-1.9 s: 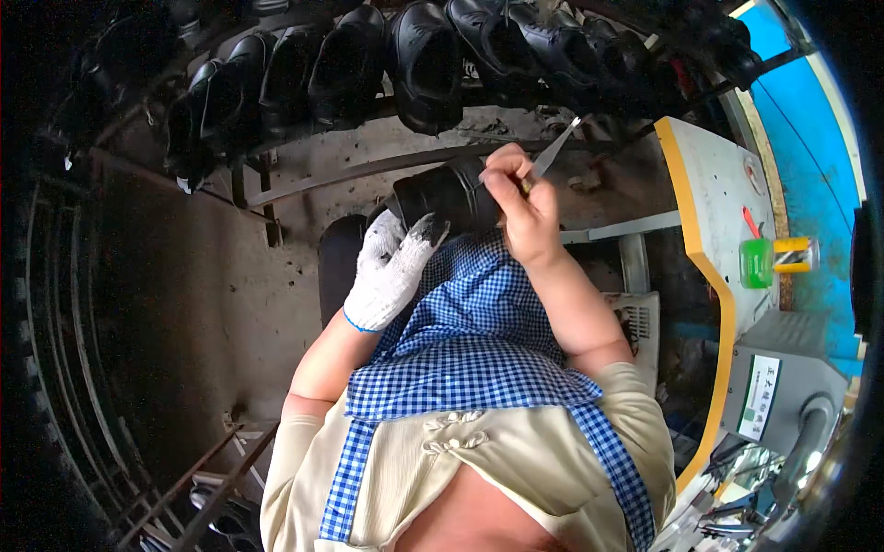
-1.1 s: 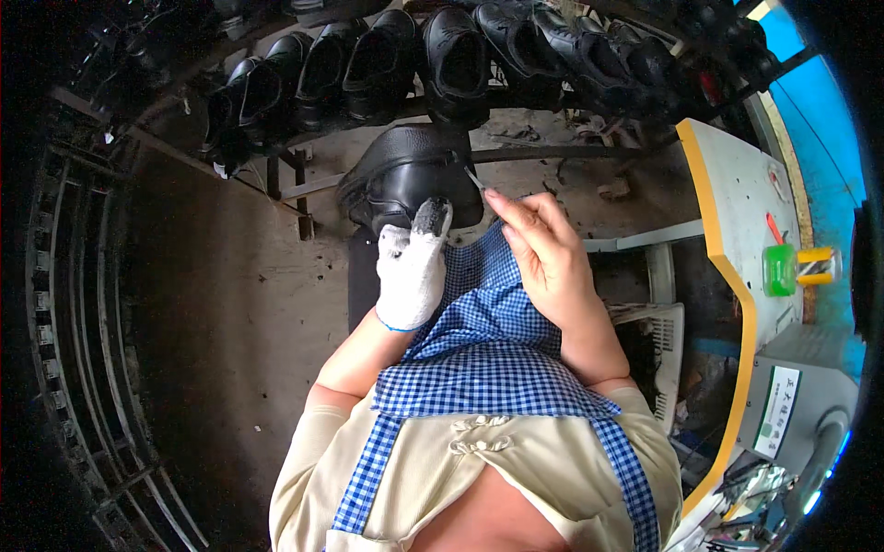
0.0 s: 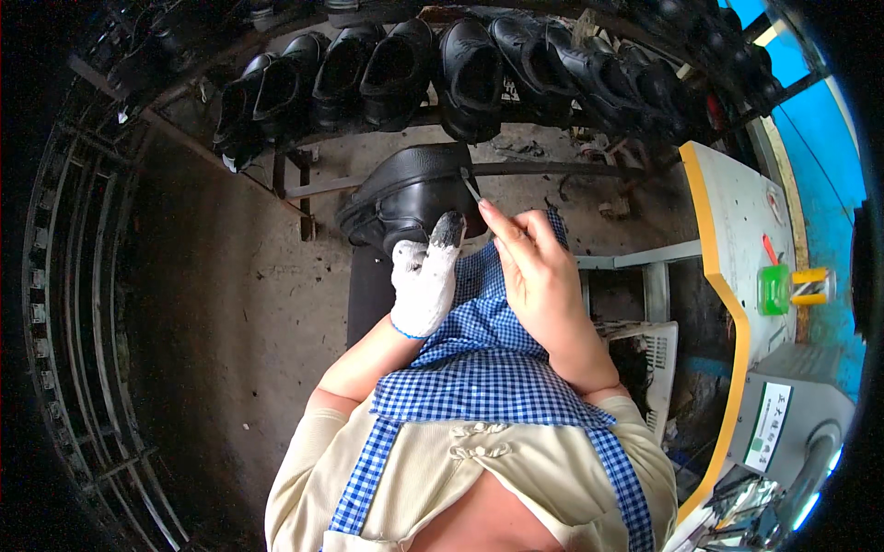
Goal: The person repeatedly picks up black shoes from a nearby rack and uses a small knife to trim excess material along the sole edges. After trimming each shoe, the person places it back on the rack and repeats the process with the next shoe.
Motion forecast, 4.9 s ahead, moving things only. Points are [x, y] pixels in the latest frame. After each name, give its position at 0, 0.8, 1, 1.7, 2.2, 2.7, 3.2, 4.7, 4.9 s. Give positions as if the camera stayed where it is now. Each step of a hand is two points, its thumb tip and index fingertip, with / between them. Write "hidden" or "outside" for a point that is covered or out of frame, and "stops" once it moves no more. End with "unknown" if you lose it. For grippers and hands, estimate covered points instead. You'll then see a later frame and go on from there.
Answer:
small trimming knife: hidden [539, 193] [503, 226] [512, 199] [500, 232] [502, 227] [466, 234] [535, 244] [506, 290]
black leather shoe: [412, 197] [449, 213] [448, 215] [433, 208] [418, 240] [412, 253] [435, 282] [390, 248] [395, 240]
left hand: [450, 261]/[452, 216] [460, 252]/[459, 219] [462, 255]/[472, 228] [476, 309]/[470, 293] [327, 199]/[331, 174] [413, 238]/[385, 177] [444, 264]/[431, 196] [324, 199]/[331, 170] [281, 187]/[313, 174]

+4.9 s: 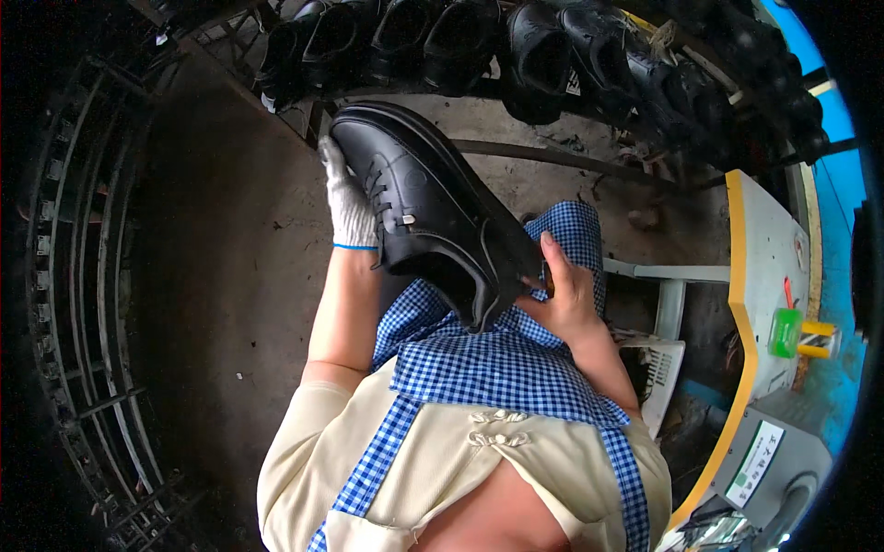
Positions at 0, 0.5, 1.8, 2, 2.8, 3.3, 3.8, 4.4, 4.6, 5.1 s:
small trimming knife: [544, 280] [629, 220] hidden hidden [828, 378] [614, 214] [696, 187] [607, 206] [596, 216] [492, 263]
black leather shoe: [435, 210] [515, 185] hidden hidden hidden hidden hidden hidden hidden hidden
black leather shoe: hidden hidden hidden hidden [816, 236] [535, 201] [539, 188] [522, 174] [501, 185] [451, 238]
left hand: [324, 136]/[358, 128] [386, 137]/[403, 127] [466, 165]/[478, 169] [476, 170]/[482, 172] [490, 187]/[494, 155] [520, 216]/[535, 190] [529, 217]/[543, 204] [493, 308]/[517, 274] [402, 181]/[398, 138] [361, 140]/[394, 129]
right hand: [504, 303]/[531, 238] [589, 248]/[582, 221] unknown

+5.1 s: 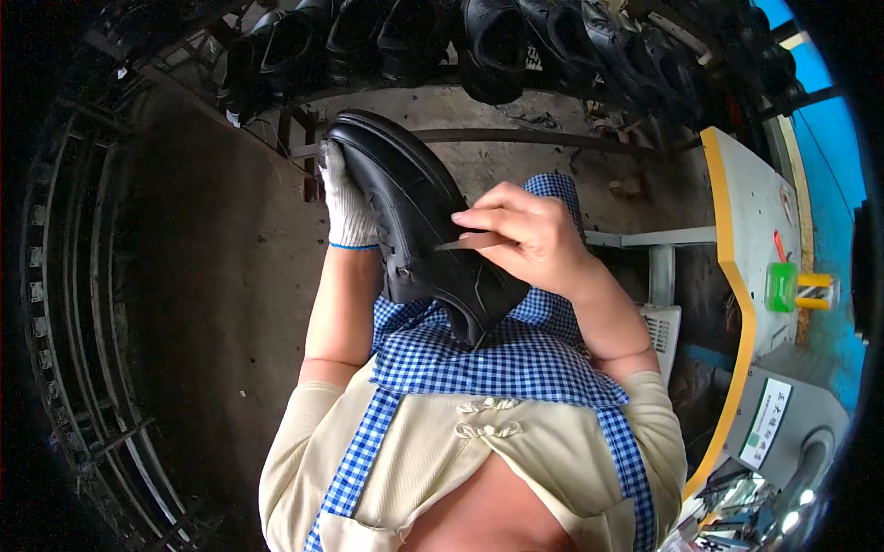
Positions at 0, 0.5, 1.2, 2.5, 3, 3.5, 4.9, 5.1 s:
small trimming knife: [466, 244] [440, 265] [466, 271] [463, 268] [492, 258] [521, 248] hidden [521, 208]
black leather shoe: [425, 225] [437, 235] [436, 238] [444, 241] [444, 240] [442, 241] [416, 244] [418, 241]
left hand: [324, 139]/[358, 125] [357, 141]/[391, 134] [351, 147]/[387, 137] [373, 146]/[403, 142] [364, 146]/[398, 140] [356, 149]/[388, 140] [291, 173]/[333, 146] [302, 160]/[337, 143]
right hand: [476, 241]/[463, 220] [477, 256]/[481, 244] [488, 249]/[488, 240] [482, 254]/[495, 240] [501, 238]/[512, 229] [489, 245]/[483, 222] [504, 236]/[489, 206] [513, 222]/[514, 190]

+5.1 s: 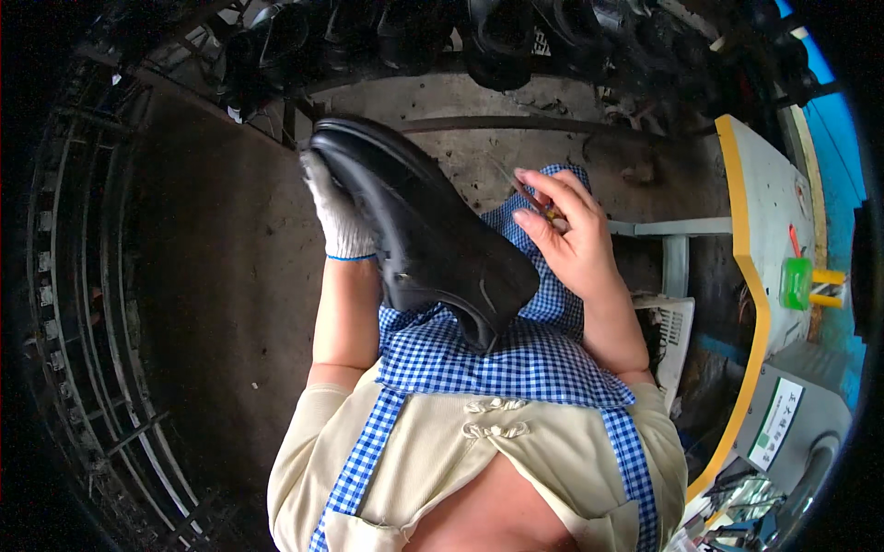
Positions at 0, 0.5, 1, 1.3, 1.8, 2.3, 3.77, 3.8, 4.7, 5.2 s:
small trimming knife: [529, 197] [523, 168] [581, 207] [618, 162] hidden hidden hidden hidden hidden [526, 205]
black leather shoe: [425, 232] [466, 220] [442, 151] [487, 146] [810, 118] hidden hidden hidden hidden hidden
black leather shoe: hidden hidden hidden hidden hidden hidden hidden hidden [508, 165] [484, 149]
left hand: [304, 155]/[339, 135] [481, 209]/[453, 134] [313, 109]/[346, 96] [347, 119]/[359, 104] [414, 132]/[430, 126] [437, 164]/[444, 156] [453, 173]/[456, 164] [452, 174]/[454, 165] [477, 176]/[478, 157] [492, 193]/[492, 151]
right hand: [521, 212]/[522, 179] [538, 199]/[533, 165] [538, 261]/[566, 158] [582, 197]/[577, 159] [803, 259]/[802, 225] unknown

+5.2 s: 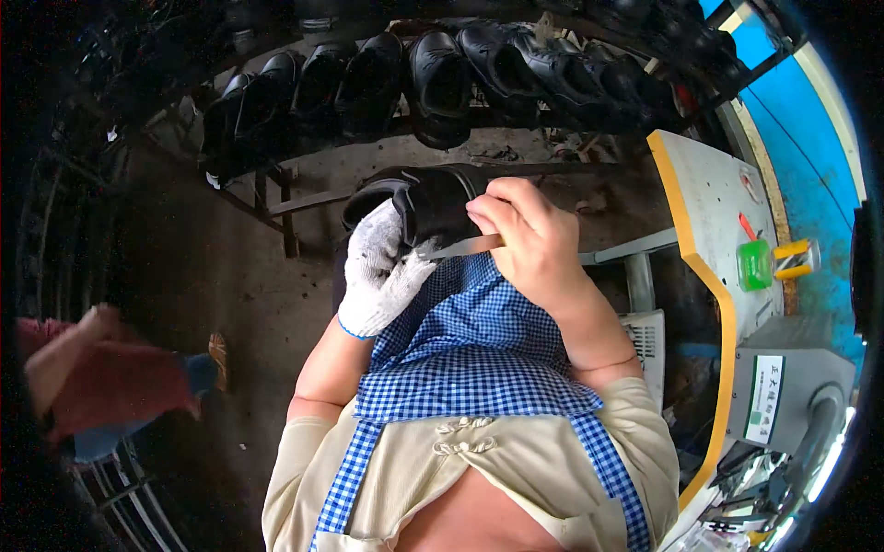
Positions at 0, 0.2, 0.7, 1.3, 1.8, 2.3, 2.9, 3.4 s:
small trimming knife: [467, 247] [472, 232] [448, 245] [451, 248] [427, 242] [451, 236] [450, 224] [449, 213]
black leather shoe: [425, 204] [422, 210] [408, 209] [406, 215] [396, 211] [394, 220] [382, 223] [382, 211]
left hand: [435, 241]/[433, 205] [431, 234]/[429, 207] [430, 254]/[413, 210] [427, 254]/[413, 212] [420, 255]/[405, 218] [426, 254]/[415, 223] [378, 247]/[373, 224] [370, 231]/[362, 215]
right hand: [475, 220]/[471, 204] [468, 206]/[472, 199] [470, 218]/[470, 209] [458, 221]/[460, 207] [457, 220]/[457, 214] [472, 219]/[479, 201] [483, 176]/[490, 174] [452, 238]/[450, 193]

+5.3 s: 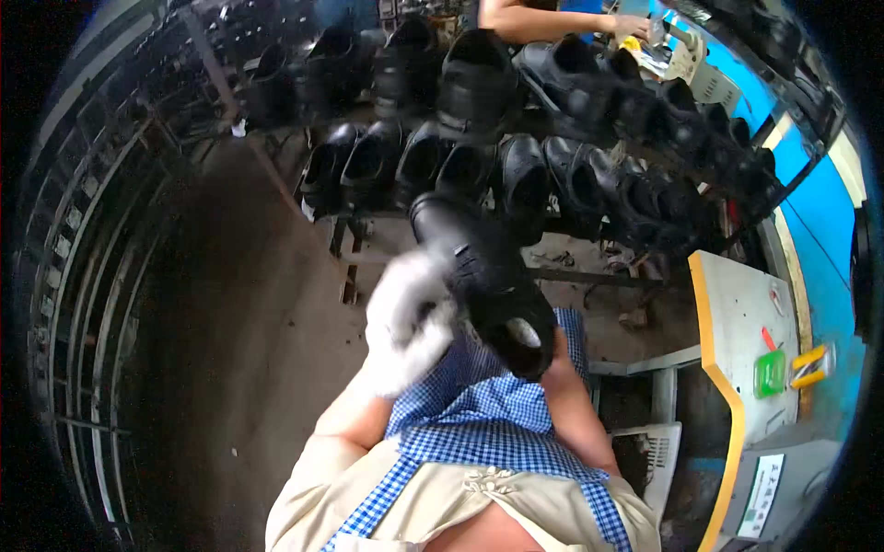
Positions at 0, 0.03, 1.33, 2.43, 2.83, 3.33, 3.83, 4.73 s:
small trimming knife: hidden hidden [523, 315] [532, 303] [567, 303] [599, 302] [811, 349] hidden
black leather shoe: [486, 283] [487, 282] [474, 350] [475, 352] [443, 295] [502, 287] [836, 214] [774, 42]
left hand: [452, 311]/[448, 261] [437, 291]/[419, 238] [487, 332]/[473, 273] [486, 330]/[471, 271] [351, 237]/[376, 224] [393, 247]/[403, 239] [442, 283]/[454, 283] [450, 300]/[455, 292]
right hand: [550, 322]/[519, 314] [554, 324]/[520, 318] [560, 337]/[535, 316] [549, 328]/[541, 300] [511, 386]/[537, 329] [566, 339]/[562, 311] [799, 309]/[800, 282] [761, 47]/[793, 74]

